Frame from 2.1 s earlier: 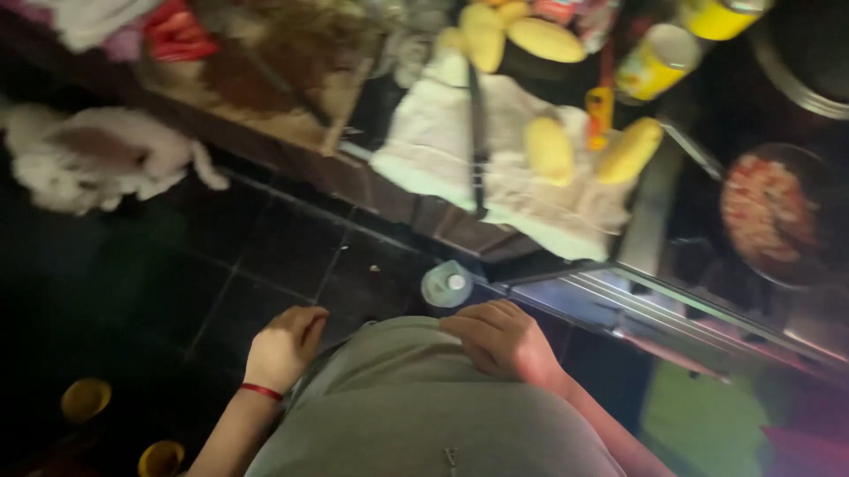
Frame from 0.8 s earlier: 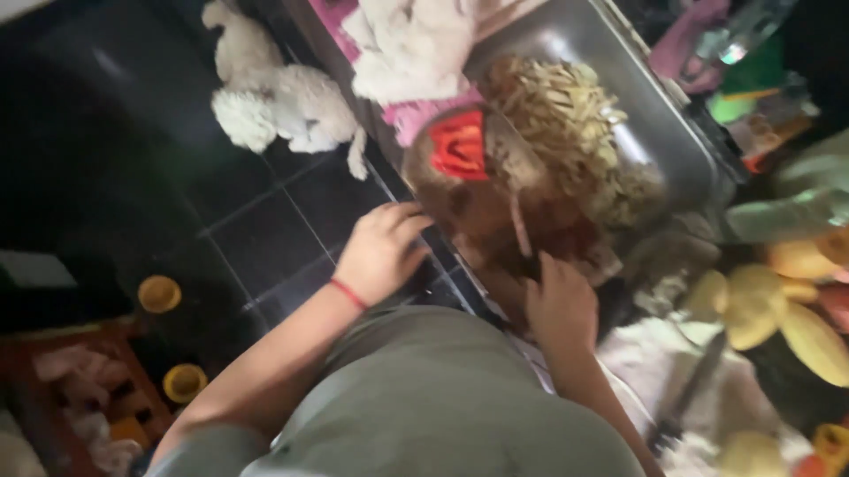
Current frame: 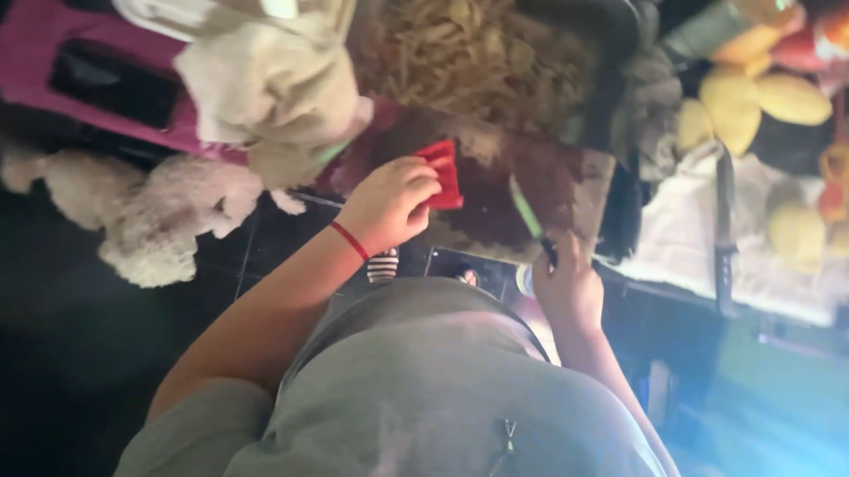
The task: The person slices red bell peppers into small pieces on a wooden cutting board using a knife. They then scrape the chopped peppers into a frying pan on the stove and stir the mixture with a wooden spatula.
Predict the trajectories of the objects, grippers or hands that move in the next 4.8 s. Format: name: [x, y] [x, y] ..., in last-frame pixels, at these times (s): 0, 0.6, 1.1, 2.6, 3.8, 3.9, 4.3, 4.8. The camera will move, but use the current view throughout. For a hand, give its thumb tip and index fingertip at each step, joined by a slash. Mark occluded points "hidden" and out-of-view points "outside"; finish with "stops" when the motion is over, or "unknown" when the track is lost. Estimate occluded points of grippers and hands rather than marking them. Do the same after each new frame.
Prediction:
small black-handled knife: [536, 228] [544, 212] [522, 196] [522, 184] [534, 231] [536, 228] [515, 175] [526, 228]
red bell pepper: [439, 175] [487, 194] [492, 188] stops
left hand: [428, 203]/[441, 187] [486, 207]/[497, 196] [496, 203]/[494, 190] [489, 212]/[493, 189] stops
right hand: [545, 257]/[550, 238] [553, 258]/[549, 219] [534, 241]/[521, 204] [536, 223]/[528, 190] [556, 284]/[549, 246] [557, 284]/[549, 247] [526, 217]/[517, 181] [551, 290]/[542, 250]

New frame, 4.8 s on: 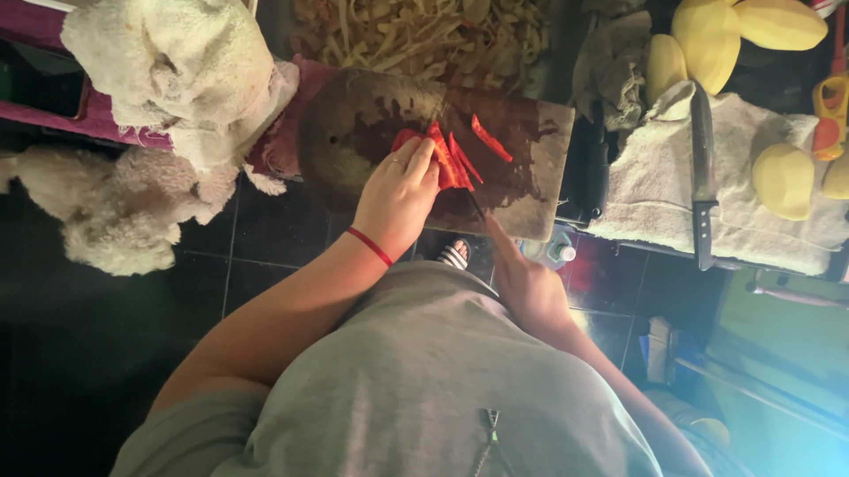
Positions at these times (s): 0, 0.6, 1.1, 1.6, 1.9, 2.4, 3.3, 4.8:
small black-handled knife: [472, 197] [466, 169] [443, 141] [469, 193] [449, 164] [455, 188] [435, 149] [437, 147]
right hand: [502, 262]/[491, 220] [484, 222]/[475, 179] [460, 189]/[451, 152] [490, 252]/[483, 213] [465, 218]/[457, 175] [472, 246]/[465, 208] [445, 198]/[441, 158] [449, 195]/[442, 154]

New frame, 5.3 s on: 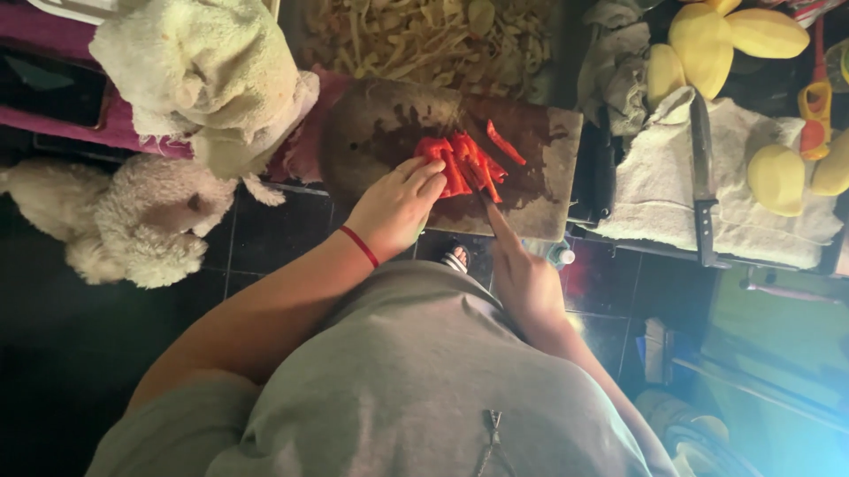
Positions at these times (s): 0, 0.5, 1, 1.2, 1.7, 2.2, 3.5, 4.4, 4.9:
small black-handled knife: [479, 189] [452, 154] [474, 202] [474, 200] [456, 172] [449, 164] [463, 213] [453, 220] [465, 205]
right hand: [498, 250]/[491, 210] [463, 201]/[454, 164] [495, 263]/[489, 224] [491, 259]/[486, 221] [473, 224]/[466, 183] [462, 212]/[455, 175] [484, 275]/[479, 235] [474, 274]/[465, 234] [481, 258]/[475, 220]

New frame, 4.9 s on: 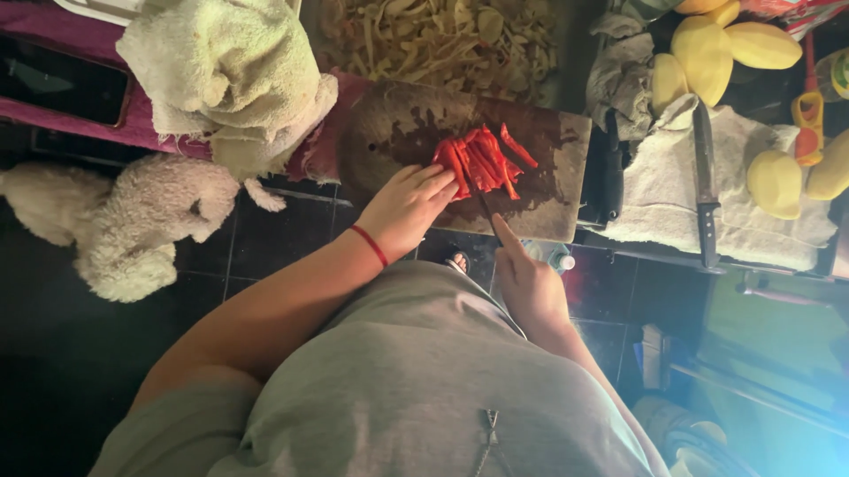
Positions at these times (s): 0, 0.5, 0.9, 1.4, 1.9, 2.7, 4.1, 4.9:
small black-handled knife: [484, 204] [463, 160] [473, 202] [459, 177] [465, 194] [447, 164] [450, 188] [510, 213]
left hand: [443, 203]/[459, 186] [443, 207]/[457, 188] [442, 202]/[460, 181] [441, 205]/[453, 189] [435, 200]/[450, 189] [429, 205]/[444, 193] [426, 208]/[445, 192] [462, 182]/[482, 169]
right hand: [501, 256]/[494, 219] [474, 202]/[468, 163] [487, 246]/[479, 211] [471, 222]/[463, 183] [479, 243]/[473, 206] [458, 208]/[453, 169] [465, 239]/[457, 203] [518, 272]/[520, 231]

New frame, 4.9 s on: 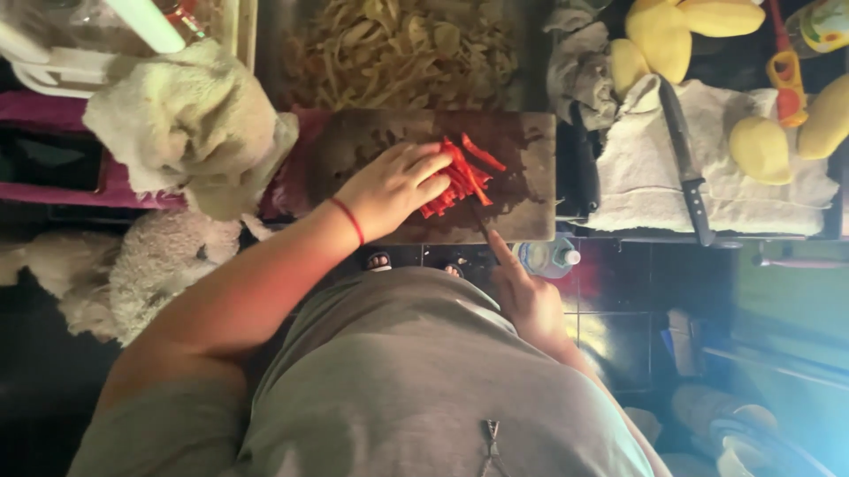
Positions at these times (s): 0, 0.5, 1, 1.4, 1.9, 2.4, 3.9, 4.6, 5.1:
small black-handled knife: [480, 220] [559, 240] [540, 217] [531, 186] [518, 200] [516, 216] [490, 183] [504, 207] [481, 174]
red bell pepper: [455, 176] [473, 172] [477, 180] [475, 178] [472, 176] [475, 182] [475, 173] stops
left hand: [430, 196]/[445, 181] [449, 189]/[465, 162] [477, 158]/[468, 163] [478, 215]/[470, 157] [480, 194]/[465, 165] [476, 178]/[460, 170] [475, 186]/[468, 187] stops
right hand: [498, 278]/[493, 237] [563, 290]/[568, 247] [548, 252]/[548, 229] [539, 220]/[535, 191] [530, 229]/[525, 195] [526, 247]/[520, 209] [501, 224]/[494, 190] [516, 249]/[511, 215] [489, 215]/[481, 178]

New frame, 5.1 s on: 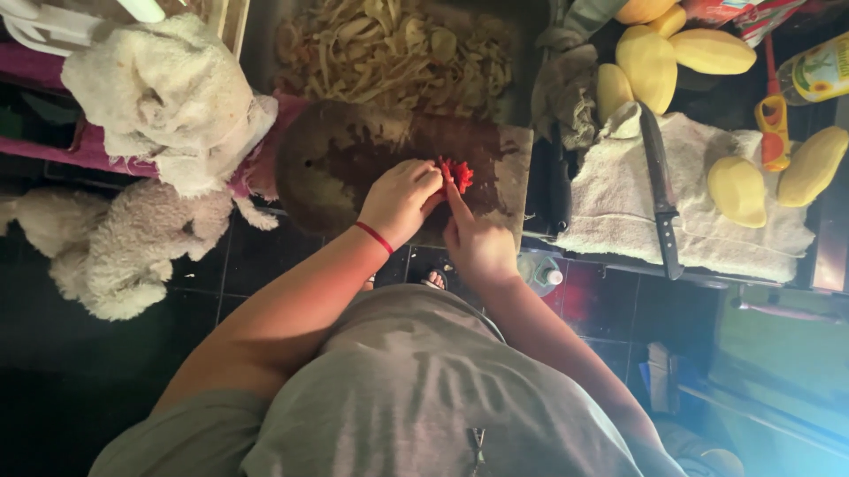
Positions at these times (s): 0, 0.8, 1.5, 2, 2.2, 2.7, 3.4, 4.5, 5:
small black-handled knife: [448, 180] [454, 207] [440, 182] [452, 217] [451, 206] [442, 202] [448, 220] [424, 178] [449, 221]
left hand: [443, 190]/[437, 186] [436, 193]/[426, 191] [435, 190]/[427, 187] [433, 209]/[425, 188] [430, 201]/[422, 193] [430, 192]/[419, 198] [426, 192]/[422, 193] [421, 194]/[416, 196] [422, 196]/[413, 199]
right hand: [453, 222]/[447, 184] [465, 251]/[456, 214] [446, 223]/[442, 187] [463, 259]/[457, 224] [464, 252]/[457, 215] [453, 248]/[445, 213] [461, 273]/[455, 239] [434, 221]/[429, 186] [470, 272]/[460, 238]

